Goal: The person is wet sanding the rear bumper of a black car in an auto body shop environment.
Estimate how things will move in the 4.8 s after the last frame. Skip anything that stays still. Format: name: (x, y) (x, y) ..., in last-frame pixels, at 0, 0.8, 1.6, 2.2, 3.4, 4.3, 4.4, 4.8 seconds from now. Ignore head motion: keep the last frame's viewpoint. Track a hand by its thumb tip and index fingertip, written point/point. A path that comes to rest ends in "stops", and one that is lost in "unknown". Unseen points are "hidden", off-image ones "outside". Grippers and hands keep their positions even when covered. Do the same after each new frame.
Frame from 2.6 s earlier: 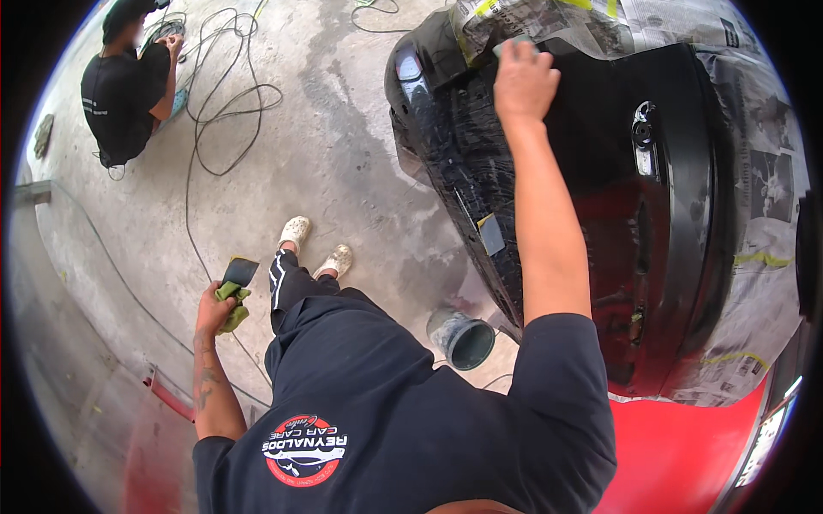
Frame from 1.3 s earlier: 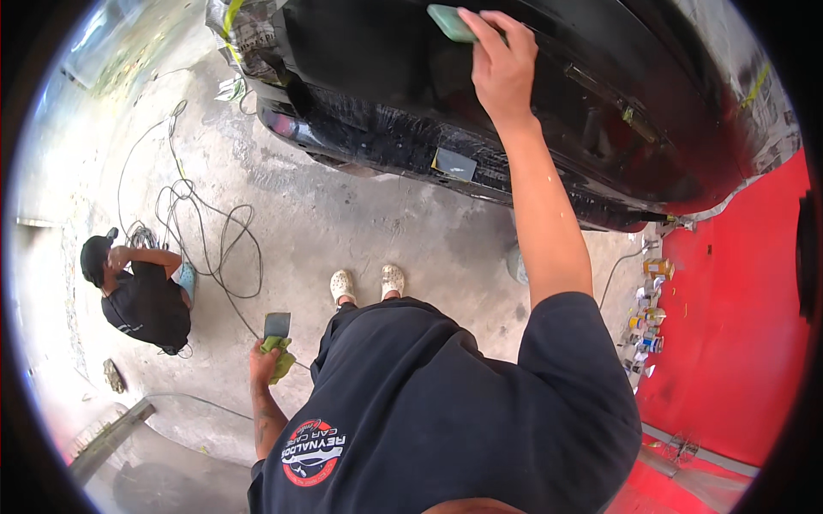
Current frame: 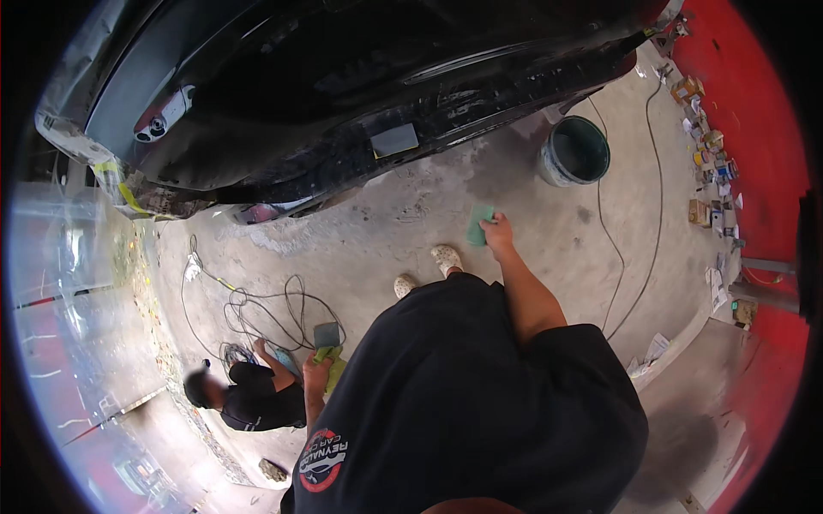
green sanding pad: (480, 225) (424, 161) (524, 313) (549, 306) (594, 307) (565, 145) stops
green cloth: (332, 368) hidden hidden (386, 337) (471, 212) (577, 172) (590, 173) (622, 171)
folded gray sandpaper: (327, 335) hidden hidden (400, 321) (491, 190) (591, 153) (599, 158) (659, 177)
left hand: (330, 354)/(328, 347) (276, 371)/(270, 366) unknown
right hand: (481, 217)/(489, 213) (436, 153)/(451, 150) (537, 318)/(553, 325) (576, 309)/(578, 302) (617, 293)/(617, 289) (608, 171)/(608, 149) (613, 172)/(611, 161) (671, 176)/(666, 177)

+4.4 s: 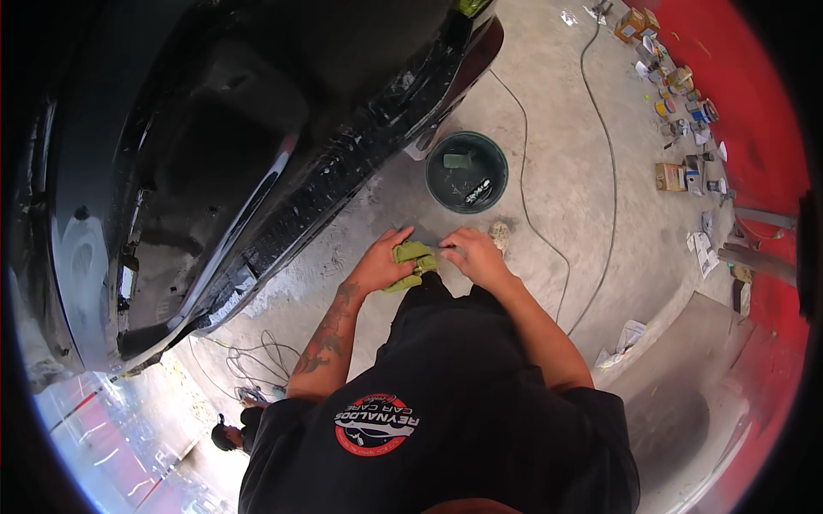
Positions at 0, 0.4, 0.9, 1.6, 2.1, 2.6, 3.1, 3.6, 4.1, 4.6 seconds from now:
green cloth: (411, 265) (453, 254) (447, 233) (479, 171) (514, 134) (603, 161) (620, 204) (568, 173) (476, 196) hidden
folded gray sandpaper: (424, 239) (546, 212) (640, 200) (658, 94) (699, 143) (693, 71) (662, 70) (581, 44) (486, 60) (513, 57)
dark green bucket: (467, 172) (467, 172) (467, 172) (467, 172) (467, 172) (467, 172) (467, 172) (467, 172) (467, 172) (449, 203)
left hand: (411, 261)/(410, 225) (459, 244)/(451, 207) (450, 216)/(448, 209) (481, 160)/(479, 155) (514, 120)/(503, 117) (599, 148)/(589, 145) (610, 187)/(600, 185) (557, 171)/(547, 164) (466, 189)/(459, 192) (465, 195)/(463, 203)
right hand: (448, 252)/(445, 236) (569, 205)/(565, 206) (646, 201)/(652, 199) (660, 95)/(663, 92) (698, 140)/(700, 139) (693, 72)/(693, 71) (662, 71)/(660, 68) (578, 37)/(573, 40) (490, 58)/(483, 59) (514, 51)/(508, 48)

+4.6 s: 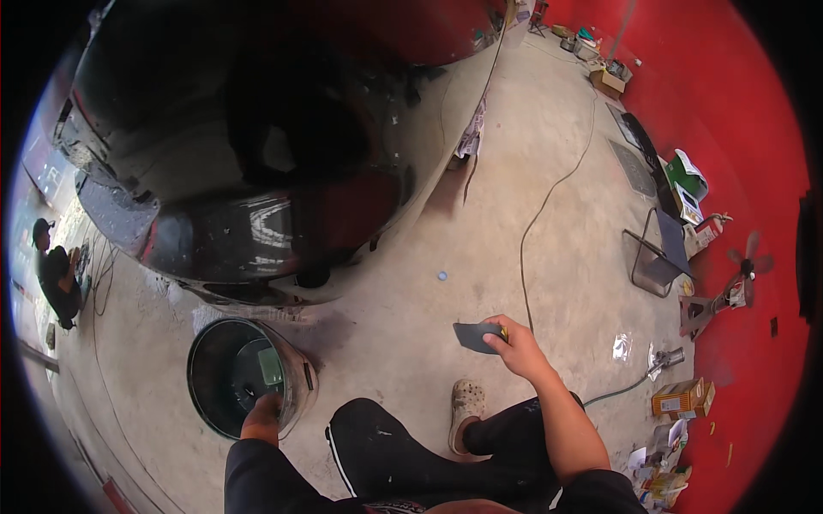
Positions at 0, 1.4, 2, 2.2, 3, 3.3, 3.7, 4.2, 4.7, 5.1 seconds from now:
green cloth: hidden (298, 399) (261, 403) (259, 407) (264, 413) (264, 423) (236, 409) (191, 381) (188, 409) (210, 418)
folded gray sandpaper: (477, 337) (445, 321) (288, 362) (164, 339) (119, 212) (119, 212) (119, 212) hidden hidden hidden
folded gray sandpaper: hidden hidden hidden hidden hidden hidden hidden hidden (180, 387) (202, 391)
left hand: (286, 394)/(281, 396) (297, 406)/(292, 398) (280, 404)/(270, 399) (278, 405)/(268, 400) (271, 413)/(262, 403) (288, 426)/(281, 417) (295, 424)/(293, 416) (183, 368)/(194, 362) (171, 394)/(186, 397) (188, 395)/(211, 410)
right hand: (485, 332)/(485, 320) (445, 312)/(447, 311) (296, 360)/(294, 352) (170, 332)/(157, 329) (93, 321)/(75, 306) (67, 282)/(59, 256) (86, 192)/(78, 168) (80, 252)/(82, 244) (235, 363)/(240, 364) (292, 386)/(288, 381)

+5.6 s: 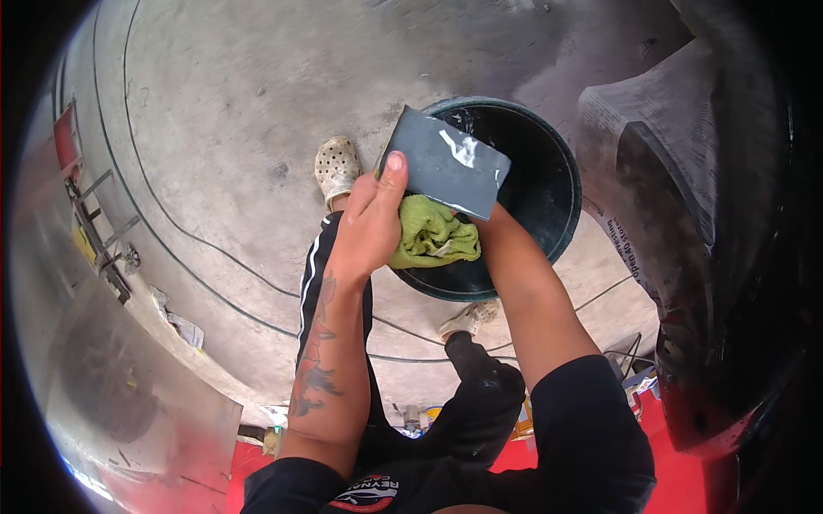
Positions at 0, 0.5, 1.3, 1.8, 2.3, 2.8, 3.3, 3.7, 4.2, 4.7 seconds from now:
green cloth: (432, 234) (370, 188) (435, 246) (457, 253) (455, 254) (427, 258) (435, 257) (426, 256) (444, 269) (437, 262)
folded gray sandpaper: (445, 162) (314, 125) (492, 166) (476, 196) (464, 179) (483, 211) (484, 197) (476, 196) (502, 194) (500, 198)
black sanding block: hidden hidden (547, 184) (540, 216) (504, 215) (541, 221) (541, 216) (545, 216) (542, 217) (537, 223)
left hand: (392, 146)/(406, 182) (275, 154)/(328, 144) (455, 179)/(450, 196) (464, 188)/(459, 210) (480, 198)/(464, 212) (460, 198)/(452, 209) (459, 184)/(453, 201) (448, 185)/(443, 203) (482, 203)/(487, 185) (467, 208)/(469, 195)
right hand: (435, 176)/(433, 154) (430, 189)/(436, 165) (493, 200)/(520, 165) (510, 225)/(553, 154) (480, 219)/(517, 141) (537, 201)/(528, 142) (539, 181)/(531, 140) (524, 196)/(541, 146) (526, 196)/(537, 148) (514, 202)/(536, 155)

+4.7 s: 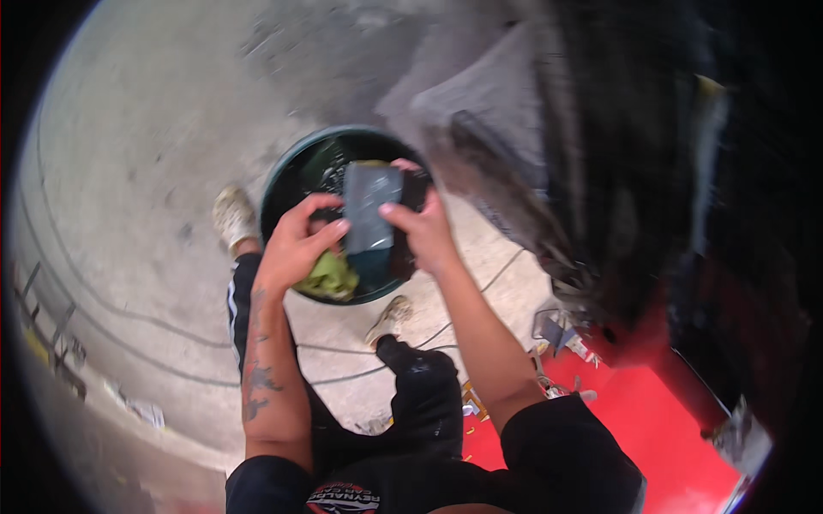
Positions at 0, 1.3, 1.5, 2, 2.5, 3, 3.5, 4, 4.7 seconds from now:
green cloth: (331, 274) (552, 135) (515, 114) (472, 117) (482, 91) (532, 475) outside outside outside
folded gray sandpaper: (705, 135) (705, 135) (622, 21) (726, 48) stops
folded gray sandpaper: (370, 207) (643, 365) (606, 423) (623, 418) (697, 360) (654, 404) (606, 477) outside outside
black sanding block: (408, 218) (586, 458) (563, 487) (586, 475) (654, 442) (662, 450) (580, 500) outside outside
left hand: (344, 223)/(344, 211) (598, 21)/(570, 33) (593, 17)/(520, 15) (573, 20)/(503, 31) (565, 5)/(505, 11) (683, 373)/(625, 336) (614, 477)/(589, 484) outside outside/(615, 512)
right hand: (382, 207)/(395, 161) (573, 443)/(636, 404) (552, 479)/(597, 447) (572, 471)/(617, 434) (637, 444)/(687, 386) (658, 438)/(689, 409) (604, 484)/(635, 443) outside/(644, 503) outside/(625, 510)

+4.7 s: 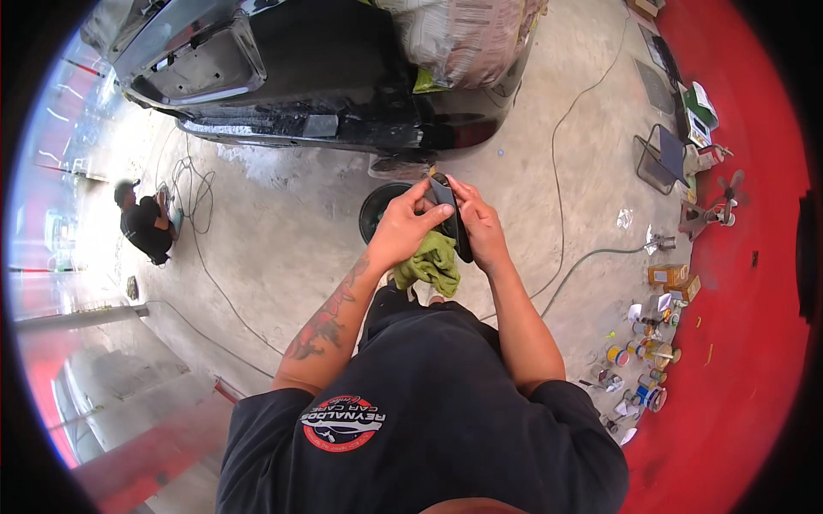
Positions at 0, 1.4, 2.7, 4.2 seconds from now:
green cloth: (428, 263) (402, 273) (245, 323) (295, 389)
folded gray sandpaper: (441, 195) (408, 199) (211, 305) (221, 333)
black sanding block: (454, 221) (445, 241) (237, 288) (204, 331)
yellow sandpaper sheet: (279, 428) (279, 428) (279, 428) (297, 420)
left hand: (446, 206)/(439, 179) (400, 215)/(398, 218) (218, 313)/(225, 314) (299, 408)/(300, 399)
right hand: (455, 199)/(452, 170) (433, 219)/(449, 187) (228, 295)/(231, 292) (211, 335)/(210, 332)

